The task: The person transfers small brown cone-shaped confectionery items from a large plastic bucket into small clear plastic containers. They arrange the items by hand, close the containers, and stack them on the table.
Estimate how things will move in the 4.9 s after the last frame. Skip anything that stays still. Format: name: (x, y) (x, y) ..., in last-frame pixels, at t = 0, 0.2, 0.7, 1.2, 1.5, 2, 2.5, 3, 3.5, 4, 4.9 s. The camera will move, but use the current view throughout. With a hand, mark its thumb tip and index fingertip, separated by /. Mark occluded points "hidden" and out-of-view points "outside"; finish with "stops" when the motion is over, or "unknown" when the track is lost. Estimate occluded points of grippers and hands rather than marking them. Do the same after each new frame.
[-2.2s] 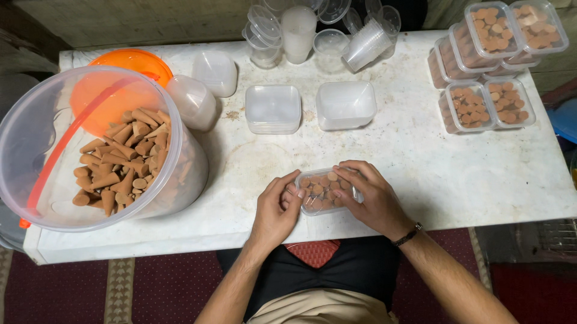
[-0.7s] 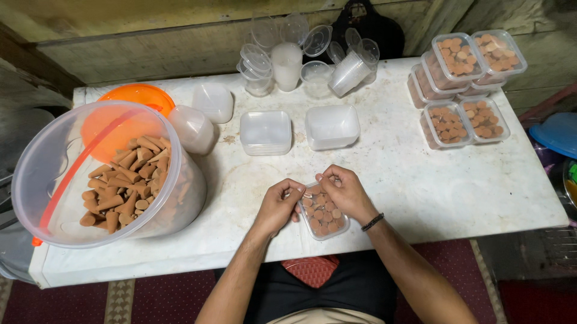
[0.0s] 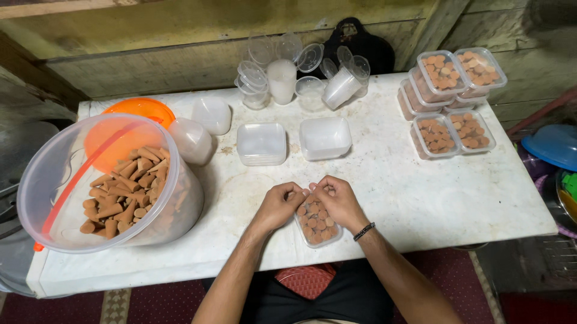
clear lidded container of brown cones: (317, 221) (317, 221) (316, 223) (312, 223) (311, 223) (312, 222) (312, 224) (308, 221) (308, 221) (305, 221) (305, 227)
left hand: (306, 194)/(307, 199) (303, 198)/(306, 202) (306, 193)/(310, 196) (301, 191)/(301, 197) (306, 192)/(306, 198) (297, 191)/(297, 200) (304, 195)/(301, 204) (301, 197)/(299, 204) (303, 197)/(299, 204) (289, 199)/(285, 213) (304, 196)/(308, 198)
right hand: (314, 188)/(313, 194) (318, 190)/(313, 193) (319, 194)/(312, 195) (315, 200)/(309, 198) (314, 202)/(308, 199) (315, 206)/(310, 206) stops

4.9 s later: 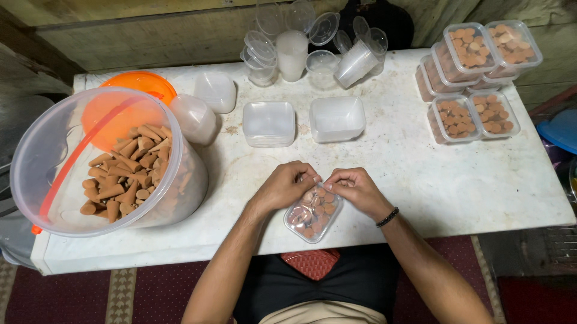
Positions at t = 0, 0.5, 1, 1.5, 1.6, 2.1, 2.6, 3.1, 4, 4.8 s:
left hand: (313, 181)/(317, 182) (307, 180)/(311, 183) (317, 185)/(317, 189) (303, 184)/(304, 190) (302, 186)/(303, 191) (310, 183)/(310, 186) (318, 188)/(318, 192) (307, 188)/(310, 193) (297, 187)/(301, 191) (303, 188)/(302, 195)

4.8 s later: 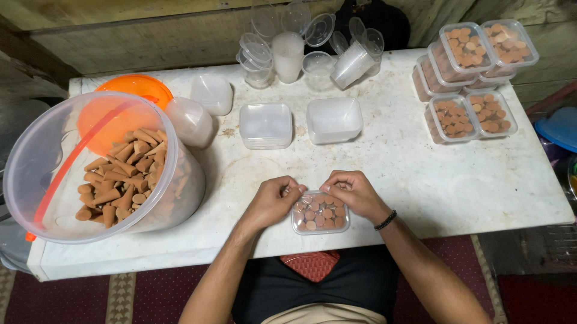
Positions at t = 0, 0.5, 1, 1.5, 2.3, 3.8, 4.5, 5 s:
clear lidded container of brown cones: (320, 212) (319, 213) (319, 213) (319, 212) (320, 211) (314, 196) stops
left hand: (302, 189)/(301, 196) (308, 190)/(308, 197) (309, 190)/(308, 197) (322, 187)/(319, 194) (313, 185)/(315, 190) (292, 212)/(285, 173) (311, 194)/(289, 174) (309, 205)/(287, 173)
right hand: (323, 188)/(320, 192) (327, 189)/(324, 191) (329, 185)/(324, 190) (335, 188)/(328, 191) (339, 185)/(329, 185) (343, 196)/(329, 178) (316, 192)/(319, 184) (320, 197)/(321, 184)

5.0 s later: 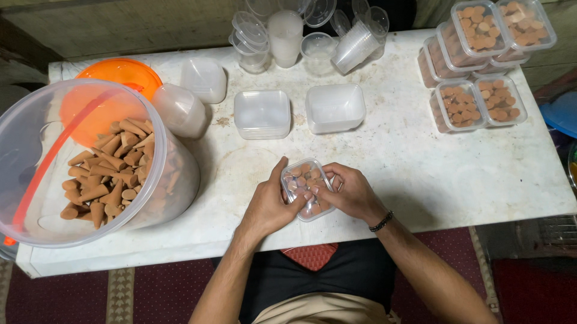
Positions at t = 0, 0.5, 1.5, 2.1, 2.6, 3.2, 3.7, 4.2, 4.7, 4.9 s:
clear lidded container of brown cones: (308, 189) (308, 190) (313, 189) (432, 155) (529, 96) (517, 95) (522, 96) (517, 95) (517, 95) (520, 91)
left hand: (307, 199)/(285, 165) (305, 197)/(285, 165) (318, 221)/(285, 182) (431, 192)/(403, 149) (538, 139)/(508, 100) (531, 136)/(496, 104) (533, 141)/(499, 106) (509, 145)/(495, 114) (528, 149)/(506, 118) (522, 151)/(501, 119)
right hand: (318, 190)/(319, 175) (320, 194)/(320, 177) (334, 213)/(332, 182) (444, 186)/(454, 162) (547, 117)/(548, 102) (533, 115)/(532, 98) (547, 117)/(554, 96) (525, 112)/(539, 104) (516, 110)/(532, 100) (537, 106)/(566, 95)

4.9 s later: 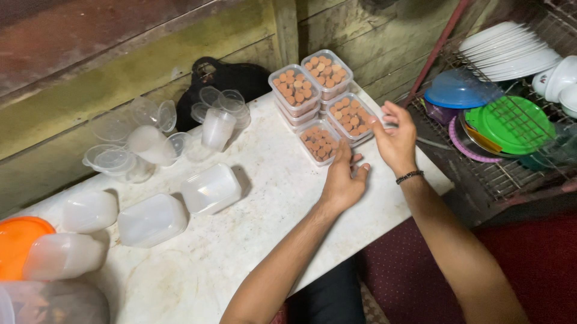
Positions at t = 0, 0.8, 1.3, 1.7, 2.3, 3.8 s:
stack of empty clear rectangular containers: (211, 190) (211, 190) (209, 191) (204, 195) (197, 199) (204, 199)
left hand: (364, 166)/(344, 144) (206, 226)/(158, 188) (202, 219)/(163, 172) (198, 221)/(150, 176) (195, 224)/(148, 181) (194, 226)/(141, 185)
right hand: (369, 122)/(384, 106) (214, 210)/(209, 202) (204, 210)/(202, 213) (199, 213)/(197, 216) (198, 215)/(194, 217) (184, 193)/(178, 190)

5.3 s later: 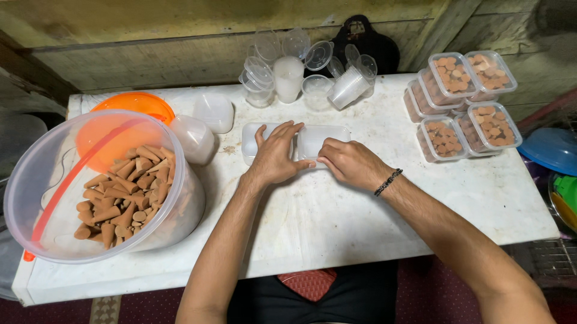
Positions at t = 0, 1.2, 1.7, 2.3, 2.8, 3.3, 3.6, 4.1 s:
stack of empty clear rectangular containers: (323, 146) (339, 137) (337, 138) (335, 140) (345, 138) (346, 141) stops
left hand: (311, 167)/(300, 126) (347, 163)/(313, 116) (339, 165)/(309, 115) (338, 165)/(309, 116) (328, 162)/(310, 116) (340, 166)/(324, 122) stops
right hand: (323, 160)/(325, 161) (339, 161)/(338, 160) (335, 161)/(335, 162) (346, 163)/(340, 163) (336, 160)/(331, 153) (340, 160)/(338, 160) (336, 158)/(336, 161) (355, 160)/(353, 160)

